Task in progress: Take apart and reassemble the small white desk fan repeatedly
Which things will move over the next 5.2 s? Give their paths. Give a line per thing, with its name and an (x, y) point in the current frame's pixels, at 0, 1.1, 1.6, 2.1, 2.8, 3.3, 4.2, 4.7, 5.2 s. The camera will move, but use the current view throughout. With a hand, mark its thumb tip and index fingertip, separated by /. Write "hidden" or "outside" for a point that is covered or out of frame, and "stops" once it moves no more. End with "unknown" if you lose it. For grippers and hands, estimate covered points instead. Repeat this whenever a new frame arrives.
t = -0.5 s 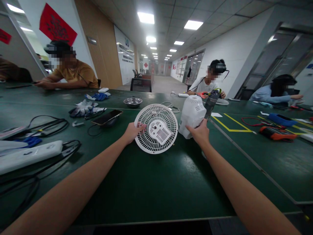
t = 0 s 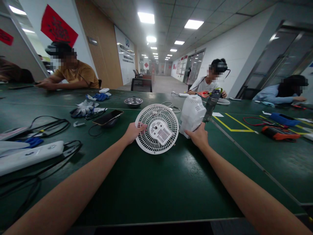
stack of white motor covers: (192, 116) (206, 118) (211, 119) (210, 123) stops
white vented motor cover: hidden (211, 110) (216, 111) (208, 111) (176, 124) (175, 124) (176, 120) stops
left hand: (147, 126)/(146, 125) (147, 126)/(146, 126) (147, 125)/(146, 126) (147, 126)/(146, 125) (147, 126)/(146, 126) (148, 126)/(146, 126) (144, 121)/(141, 114) (155, 128)/(153, 130) (154, 131)/(156, 131)
right hand: (186, 130)/(197, 124) (204, 121)/(223, 113) (209, 120)/(227, 112) (201, 122)/(220, 111) (176, 130)/(184, 124) (180, 124)/(182, 131) (172, 127)/(168, 130) (173, 127)/(174, 126) (169, 134)/(175, 127)

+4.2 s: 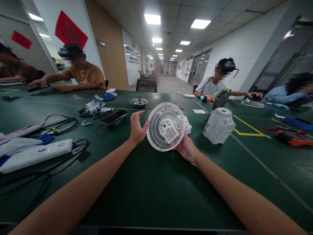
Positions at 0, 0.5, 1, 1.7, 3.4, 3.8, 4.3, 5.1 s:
white round fan grille with motor: (166, 127) (166, 125) (162, 130) (161, 135) (162, 144) (162, 144) (162, 144) (162, 147)
white vented motor cover: (185, 126) (185, 126) (185, 126) (185, 126) (185, 126) (183, 124) (181, 121) (170, 131)
left hand: (150, 122)/(147, 115) (161, 129)/(159, 131) (160, 132)/(162, 132) (162, 137)/(163, 134) (150, 124)/(152, 127) (154, 126)/(153, 127) (154, 127)/(153, 127) (164, 140)/(164, 126)
right hand: (178, 129)/(174, 132) (179, 129)/(181, 127) (175, 136)/(181, 129) (174, 141)/(174, 129) (179, 136)/(180, 125) (183, 132)/(188, 120) (193, 125)/(188, 119) (176, 141)/(178, 122)

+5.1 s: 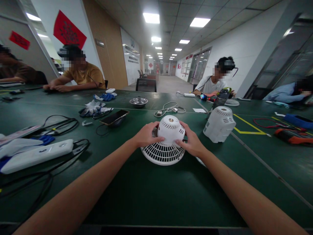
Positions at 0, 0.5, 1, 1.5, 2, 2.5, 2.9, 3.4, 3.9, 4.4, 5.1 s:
white round fan grille with motor: (163, 146) (162, 148) (162, 148) (165, 144) (166, 145) (165, 145) (166, 141) stops
left hand: (164, 139)/(164, 126) (165, 143)/(165, 127) (164, 145)/(166, 126) (163, 140)/(163, 116) (163, 145)/(165, 119) (164, 146)/(165, 119) (159, 131)/(159, 116) (153, 126)/(154, 125) stops
right hand: (176, 140)/(178, 121) (173, 142)/(175, 122) (171, 143)/(175, 123) (175, 142)/(178, 120) (175, 145)/(174, 121) (174, 145)/(174, 121) (178, 138)/(180, 118) (175, 139)/(182, 119) (175, 141)/(182, 119) (196, 123)/(195, 124) (198, 141)/(194, 139)

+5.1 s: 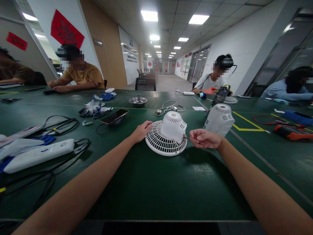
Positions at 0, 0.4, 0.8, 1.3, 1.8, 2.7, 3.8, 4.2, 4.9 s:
white round fan grille with motor: (166, 139) (166, 139) (166, 139) (165, 139) (166, 138) (171, 133) (164, 128) stops
stack of white motor covers: (219, 120) (219, 120) (219, 120) (219, 120) (219, 120) (219, 120) (219, 119) (226, 108) (202, 114)
white vented motor cover: (174, 126) (174, 126) (174, 126) (174, 125) (174, 126) (184, 128) (198, 128) (198, 128) hidden
left hand: (152, 124)/(153, 123) (152, 124)/(153, 123) (152, 124)/(153, 123) (152, 124)/(153, 122) (152, 123)/(154, 123) (159, 126)/(158, 129) (152, 126)/(152, 126) stops
right hand: (197, 139)/(193, 137) (187, 125)/(193, 133) (187, 135)/(189, 139) (176, 136)/(184, 118) (175, 138)/(182, 119) (187, 126)/(187, 120) (211, 126)/(225, 122) (212, 117)/(231, 115) (193, 129)/(207, 122)

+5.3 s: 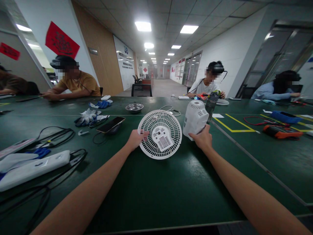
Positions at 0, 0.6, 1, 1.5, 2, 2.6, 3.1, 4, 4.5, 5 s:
white round fan grille with motor: (160, 134) (160, 134) (159, 135) (160, 134) (160, 134) (160, 134) (160, 134) (160, 134) (166, 134) (158, 147)
stack of white motor covers: (195, 119) (206, 121) (210, 122) (210, 123) (202, 128) stops
white vented motor cover: hidden (210, 114) (213, 114) (215, 114) (215, 113) (202, 113) (182, 129) (178, 129) stops
left hand: (149, 132)/(148, 132) (149, 132)/(148, 133) (149, 132)/(148, 132) (149, 132)/(148, 133) (149, 132)/(148, 133) (149, 132)/(148, 133) (149, 132)/(148, 133) (148, 131)/(147, 132) (142, 124)/(149, 130) unknown
right hand: (190, 133)/(204, 125) (203, 126)/(219, 119) (209, 124)/(222, 118) (210, 122)/(225, 117) (210, 123)/(226, 116) (199, 124)/(213, 116) (182, 135)/(190, 128) (171, 137)/(166, 140) (179, 133)/(183, 133) (168, 148)/(174, 134)

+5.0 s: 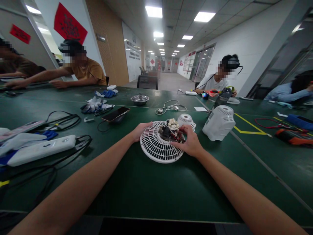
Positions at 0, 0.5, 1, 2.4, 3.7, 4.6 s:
white vented motor cover: (186, 122) (186, 123) (187, 123) (185, 120) (170, 128) (171, 128)
right hand: (173, 143)/(180, 129) (185, 132)/(191, 119) (197, 123)/(190, 125) (193, 123)/(190, 123) (178, 139)/(180, 122) (177, 141)/(179, 122)

